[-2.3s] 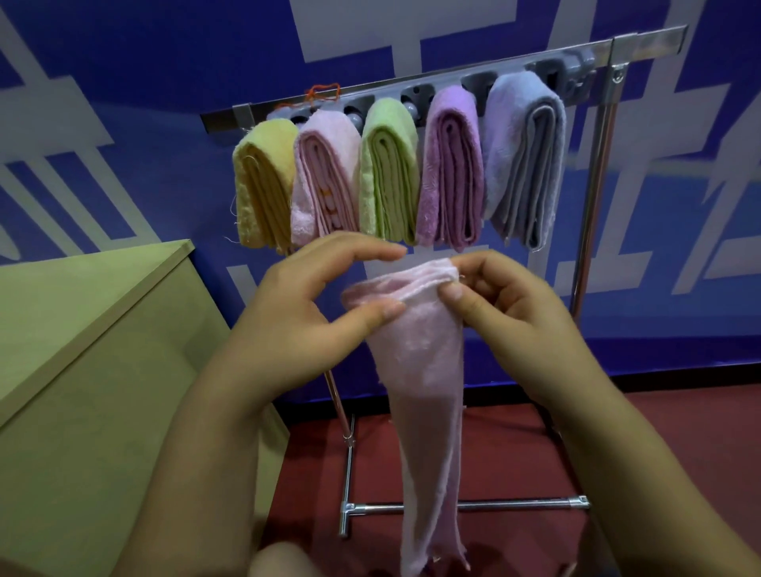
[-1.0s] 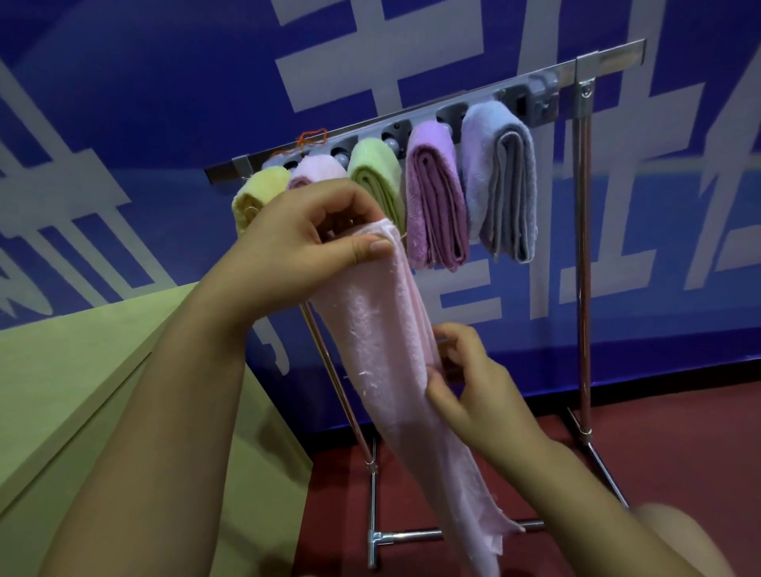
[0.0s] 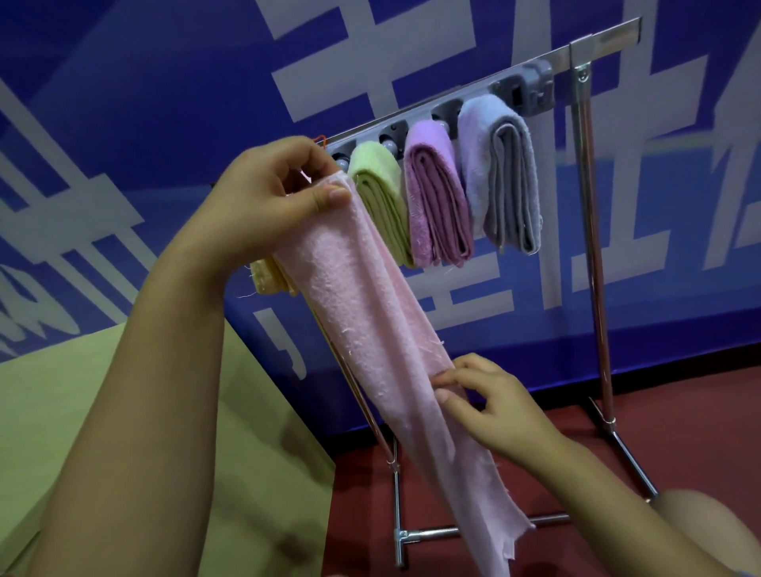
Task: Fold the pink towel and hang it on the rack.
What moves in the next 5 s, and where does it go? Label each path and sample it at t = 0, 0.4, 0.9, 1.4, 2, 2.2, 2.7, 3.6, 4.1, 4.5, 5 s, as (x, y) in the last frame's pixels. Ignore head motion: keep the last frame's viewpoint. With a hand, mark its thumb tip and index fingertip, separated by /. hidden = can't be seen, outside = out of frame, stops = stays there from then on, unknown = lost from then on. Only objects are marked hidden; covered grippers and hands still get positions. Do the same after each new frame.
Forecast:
plain light pink towel: (398, 363) (386, 347) (387, 354) (373, 367) (414, 427) (434, 431) (424, 449) (401, 451) (424, 431) (428, 402) (414, 363)
left hand: (348, 183)/(346, 173) (340, 179)/(332, 170) (306, 186)/(303, 178) (280, 174)/(275, 168) (303, 279)/(294, 284) (336, 349)/(328, 354) (342, 359)/(354, 367) (337, 363)/(348, 361) (399, 393)/(360, 333) (387, 301)/(359, 257) (365, 309)/(320, 250)
right hand: (436, 396)/(427, 391) (410, 393)/(427, 385) (439, 380)/(446, 389) (423, 400)/(407, 375) (438, 420)/(426, 439) (439, 384)/(428, 400) (440, 357)/(425, 357) (418, 375)/(396, 370) (447, 337)/(431, 311) (476, 282)/(451, 246) (403, 303)/(395, 223)

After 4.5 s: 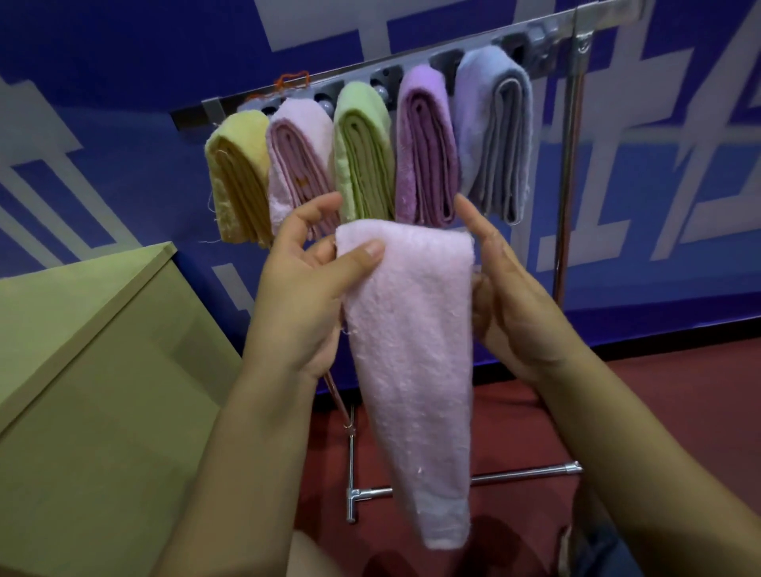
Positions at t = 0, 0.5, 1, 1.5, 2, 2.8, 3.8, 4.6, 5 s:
plain light pink towel: (414, 357) (402, 317) (403, 320) (388, 327) (386, 330) (410, 291) (574, 159) outside outside
left hand: (377, 250)/(350, 199) (356, 255)/(306, 188) (359, 225)/(331, 163) (346, 212)/(297, 156) (335, 188)/(287, 133) (403, 256)/(351, 237) (570, 177)/(548, 130) (565, 55)/(531, 2) (560, 47)/outside
right hand: (479, 233)/(451, 197) (399, 250)/(397, 162) (418, 234)/(398, 164) (407, 207)/(383, 162) (396, 190)/(386, 174) (372, 152)/(348, 151) outside outside outside

